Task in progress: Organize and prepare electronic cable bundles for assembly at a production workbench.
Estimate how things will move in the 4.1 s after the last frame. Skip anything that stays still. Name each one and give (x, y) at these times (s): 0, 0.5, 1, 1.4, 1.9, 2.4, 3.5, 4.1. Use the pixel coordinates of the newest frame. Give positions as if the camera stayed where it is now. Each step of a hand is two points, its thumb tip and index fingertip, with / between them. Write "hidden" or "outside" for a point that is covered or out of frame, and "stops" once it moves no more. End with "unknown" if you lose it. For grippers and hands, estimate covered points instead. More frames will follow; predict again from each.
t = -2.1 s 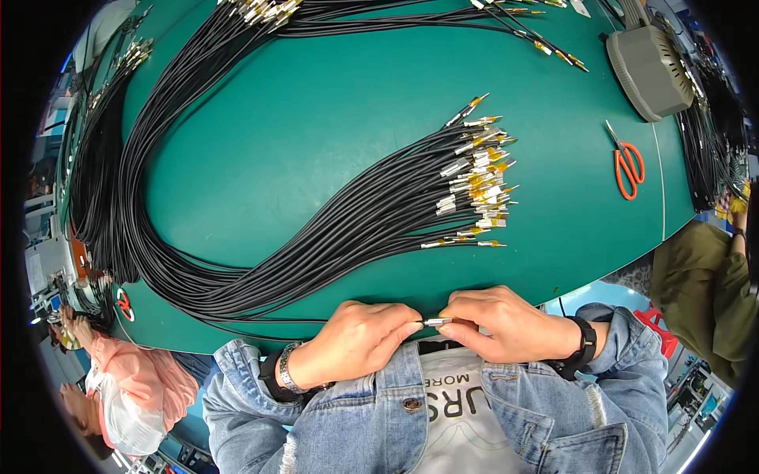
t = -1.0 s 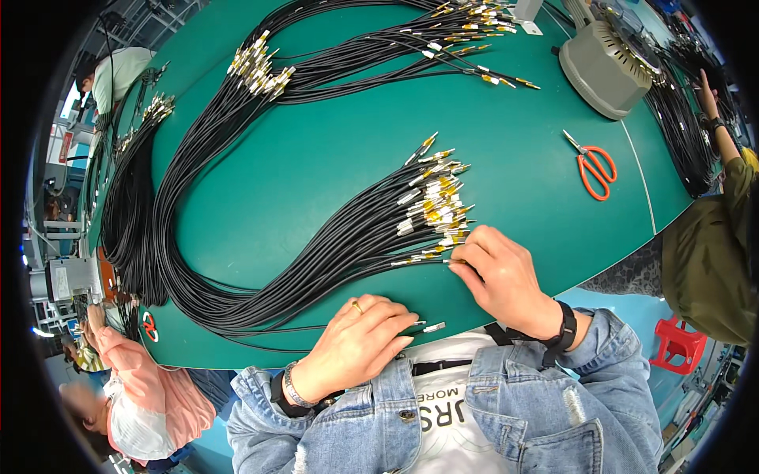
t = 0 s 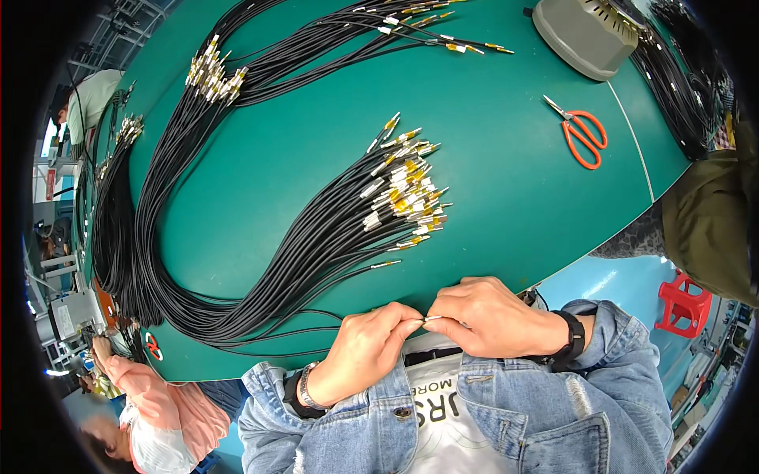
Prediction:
black cable with metal connector: (384, 264) (384, 264) (384, 264) (384, 264) (384, 264) (384, 264) (398, 315) (395, 318)
left hand: (415, 326)/(413, 320) (412, 331)/(410, 322) (411, 334)/(407, 328) (410, 336)/(407, 331) (413, 338)/(410, 334) (412, 343)/(411, 333) (375, 324)/(371, 320) (372, 324)/(366, 323)
right hand: (431, 327)/(443, 324) (429, 327)/(441, 326) (440, 334)/(454, 332) (439, 336)/(448, 331) (439, 337)/(445, 333) (439, 343)/(443, 335) (392, 324)/(399, 317) (391, 326)/(392, 320)

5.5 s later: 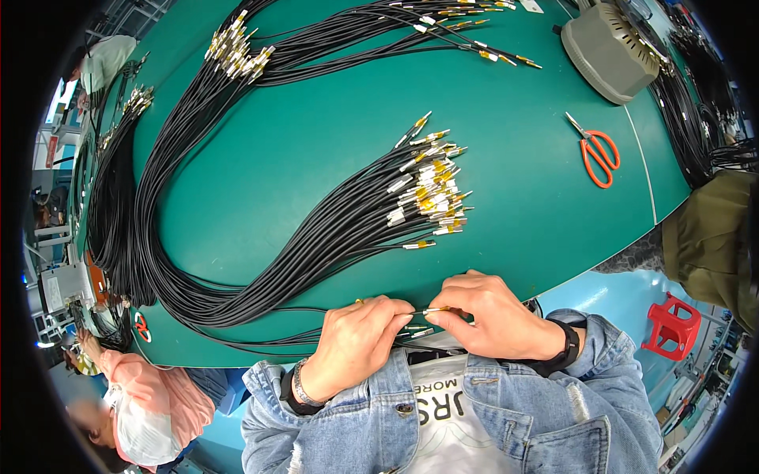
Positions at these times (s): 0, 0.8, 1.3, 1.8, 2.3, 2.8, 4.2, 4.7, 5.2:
black cable with metal connector: (436, 310) (434, 313) (434, 320) (434, 324) (433, 325) (432, 325) hidden hidden hidden
black cable with metal connector: (419, 245) (419, 245) (419, 245) (419, 245) (419, 245) (419, 245) (423, 299) stops
left hand: (405, 318)/(404, 314) (406, 324)/(403, 322) (400, 330)/(398, 325) (402, 336)/(400, 331) (400, 335)/(397, 331) (399, 337)/(396, 333) (395, 307)/(400, 298) stops
right hand: (430, 318)/(434, 313) (427, 322)/(426, 313) (427, 329)/(431, 324) (430, 335)/(432, 331) (431, 334)/(433, 330) (432, 337)/(432, 329) (416, 304)/(426, 300) stops

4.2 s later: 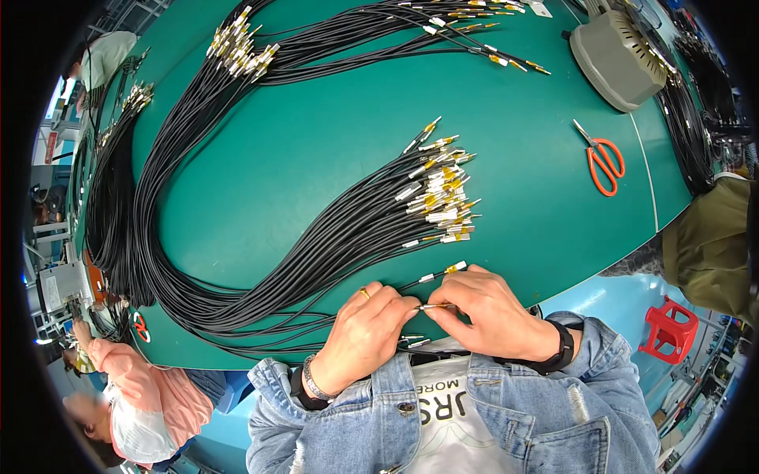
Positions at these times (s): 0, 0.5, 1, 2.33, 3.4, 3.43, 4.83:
black cable with yellow and white labels: (453, 269) (453, 269) (453, 269) (453, 269) (457, 271) (456, 272) (451, 295)
left hand: (408, 314)/(414, 306) (405, 310)/(411, 300) (403, 313)/(410, 304) (420, 324)/(419, 321) (424, 329)/(426, 322) (425, 331)/(426, 324) (424, 311)/(423, 302)
right hand: (430, 312)/(439, 308) (433, 308)/(444, 305) (433, 311)/(444, 308) (451, 325)/(451, 318) (462, 293)/(463, 283) (465, 286)/(467, 275) (449, 308)/(451, 301)

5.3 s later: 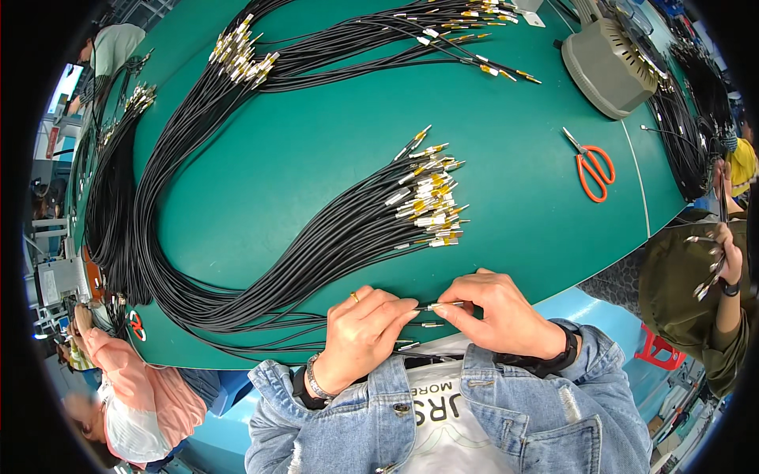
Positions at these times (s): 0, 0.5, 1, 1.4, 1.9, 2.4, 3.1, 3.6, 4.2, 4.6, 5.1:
black cable with yellow and white labels: (439, 306) (442, 305) (450, 305) (453, 306) (455, 299) (460, 298) (461, 303) (458, 304) (450, 308) (454, 305) (453, 303)
left hand: (409, 313)/(409, 307) (413, 313)/(414, 301) (429, 315)/(432, 299) (439, 316)/(440, 301) (444, 309)/(444, 292) (449, 309)/(450, 291) (450, 311)/(451, 295) (437, 313)/(442, 300) (431, 313)/(429, 309) stops
right hand: (440, 314)/(445, 308) (450, 310)/(449, 305) (466, 302)/(465, 313) (465, 302)/(462, 321) (467, 295)/(463, 314) (468, 297)/(470, 312) (476, 304)/(477, 317) (470, 305)/(472, 314) (451, 318)/(453, 305) (457, 313)/(460, 303) (460, 308)/(464, 302)

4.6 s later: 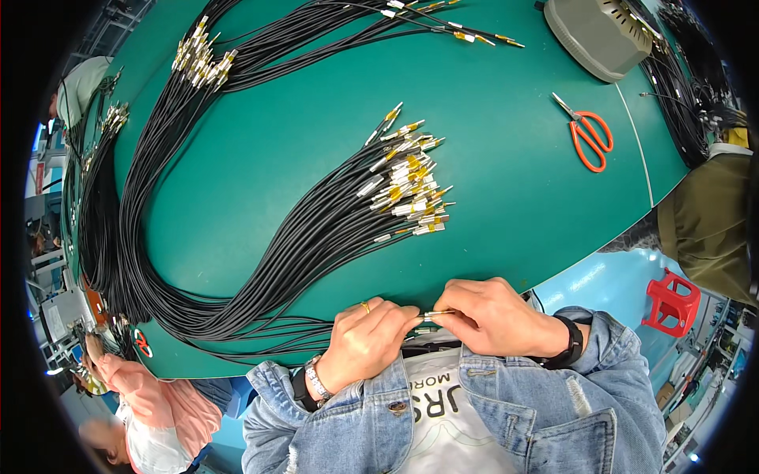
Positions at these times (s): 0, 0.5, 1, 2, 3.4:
black cable with yellow and white labels: (432, 228) (432, 228) (432, 228) (432, 228) (438, 274)
left hand: (413, 321)/(412, 316) (411, 318)/(410, 312) (411, 322)/(411, 314) (408, 325)/(408, 317) (399, 288)/(393, 283)
right hand: (439, 321)/(442, 311) (443, 315)/(447, 308) (441, 322)/(441, 312) (439, 323)/(438, 315) (433, 282)/(431, 269)

